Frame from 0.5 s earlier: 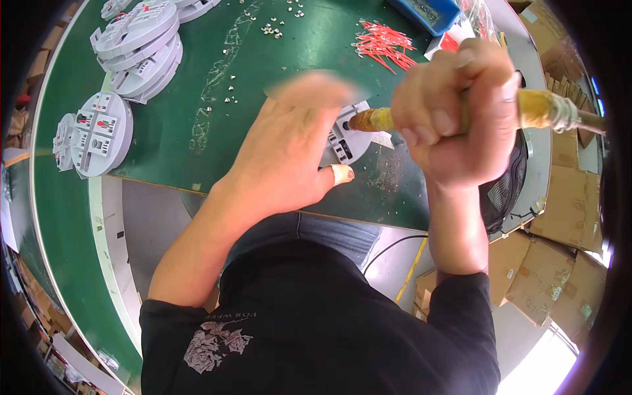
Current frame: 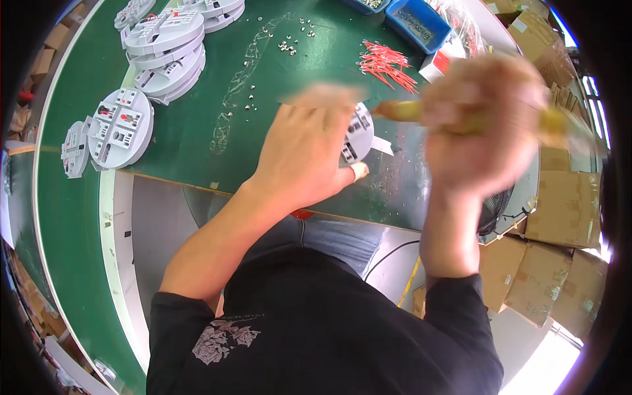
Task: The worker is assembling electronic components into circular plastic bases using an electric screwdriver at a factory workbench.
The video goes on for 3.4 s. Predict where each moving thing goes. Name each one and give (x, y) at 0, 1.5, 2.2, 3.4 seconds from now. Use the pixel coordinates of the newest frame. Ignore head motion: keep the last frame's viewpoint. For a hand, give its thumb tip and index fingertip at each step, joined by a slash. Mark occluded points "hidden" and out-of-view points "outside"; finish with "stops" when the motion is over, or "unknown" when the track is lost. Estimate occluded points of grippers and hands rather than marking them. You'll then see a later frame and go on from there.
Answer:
round grey plastic base: (352, 133) (314, 134) (312, 141) (328, 146)
yellow tape-wrapped screwdriver: (484, 118) (398, 127) (389, 110) (382, 119)
left hand: (356, 161)/(349, 87) (296, 169)/(295, 64) (289, 165)/(298, 76) (321, 194)/(309, 73)
right hand: (486, 55)/(454, 55) (347, 138)/(335, 120) (339, 132)/(342, 111) (344, 142)/(348, 132)

